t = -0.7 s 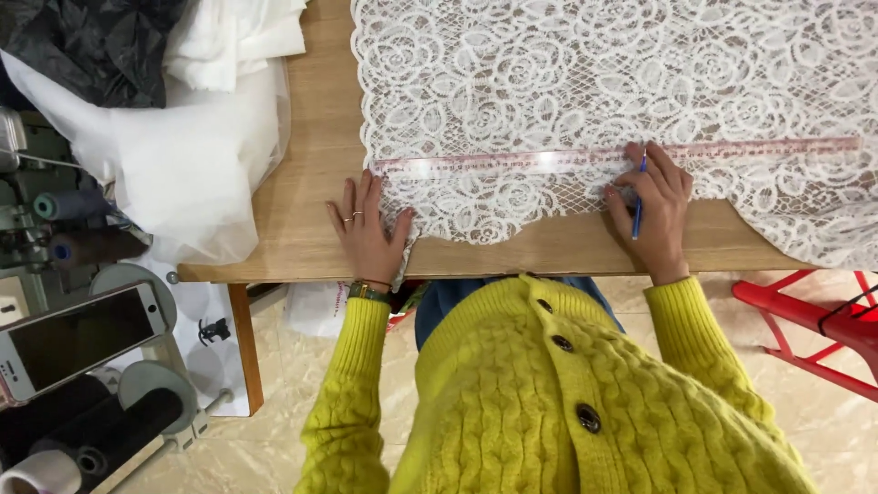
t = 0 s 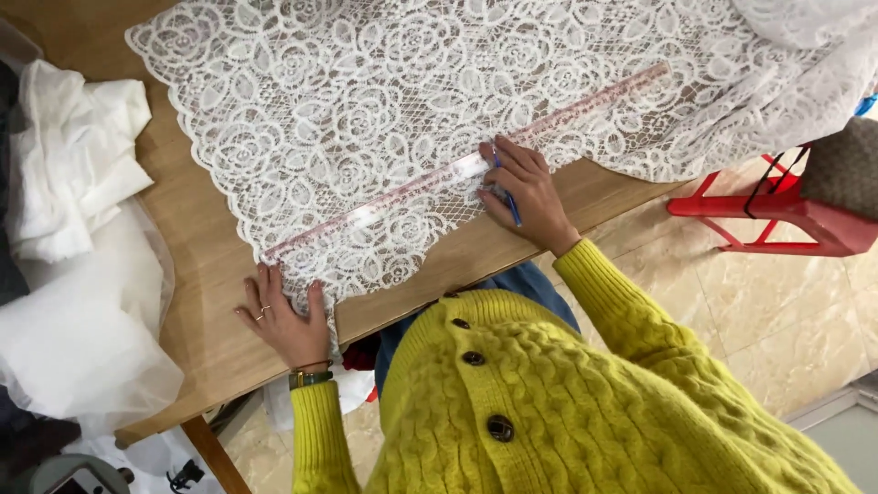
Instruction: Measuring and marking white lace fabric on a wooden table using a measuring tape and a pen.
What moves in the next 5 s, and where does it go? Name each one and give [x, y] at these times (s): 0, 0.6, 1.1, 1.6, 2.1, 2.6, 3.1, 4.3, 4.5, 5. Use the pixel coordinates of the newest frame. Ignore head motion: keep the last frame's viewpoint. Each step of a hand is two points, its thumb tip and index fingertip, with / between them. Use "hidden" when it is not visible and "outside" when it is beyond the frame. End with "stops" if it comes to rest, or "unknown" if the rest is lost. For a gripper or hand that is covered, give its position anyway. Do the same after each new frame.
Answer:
blue pen: [506, 189] [506, 194] [504, 193] [507, 192] [523, 204] [328, 298] [292, 299] [292, 301] [373, 251] [497, 212]
left hand: [320, 282]/[276, 267] [317, 281]/[274, 268] [317, 282]/[273, 267] [319, 282]/[275, 266] [294, 280]/[269, 264] [330, 239]/[298, 264] [346, 234]/[305, 255] [348, 237]/[319, 250] [332, 235]/[339, 238] [449, 185]/[445, 193]
right hand: [474, 191]/[485, 186] [473, 193]/[486, 187] [473, 193]/[487, 188] [476, 192]/[488, 187] [507, 190]/[497, 173] [329, 304]/[316, 294] [290, 303]/[286, 303] [292, 307]/[282, 305] [370, 255]/[354, 251] [505, 213]/[487, 207]

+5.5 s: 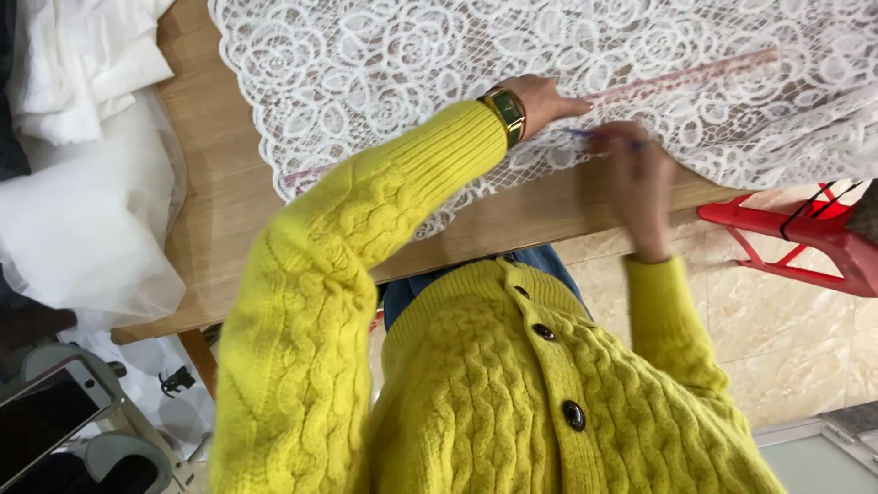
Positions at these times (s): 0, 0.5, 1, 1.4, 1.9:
blue pen: [606, 139] [554, 172] [616, 153] [829, 84] [739, 113]
left hand: [596, 106]/[548, 112] [594, 126]/[546, 133] [652, 94]/[650, 103] [672, 97]/[682, 105] [683, 94]/[708, 97]
right hand: [618, 137]/[599, 135] [553, 173]/[552, 161] [602, 152]/[599, 145] [829, 83]/[822, 79] [727, 111]/[724, 106]

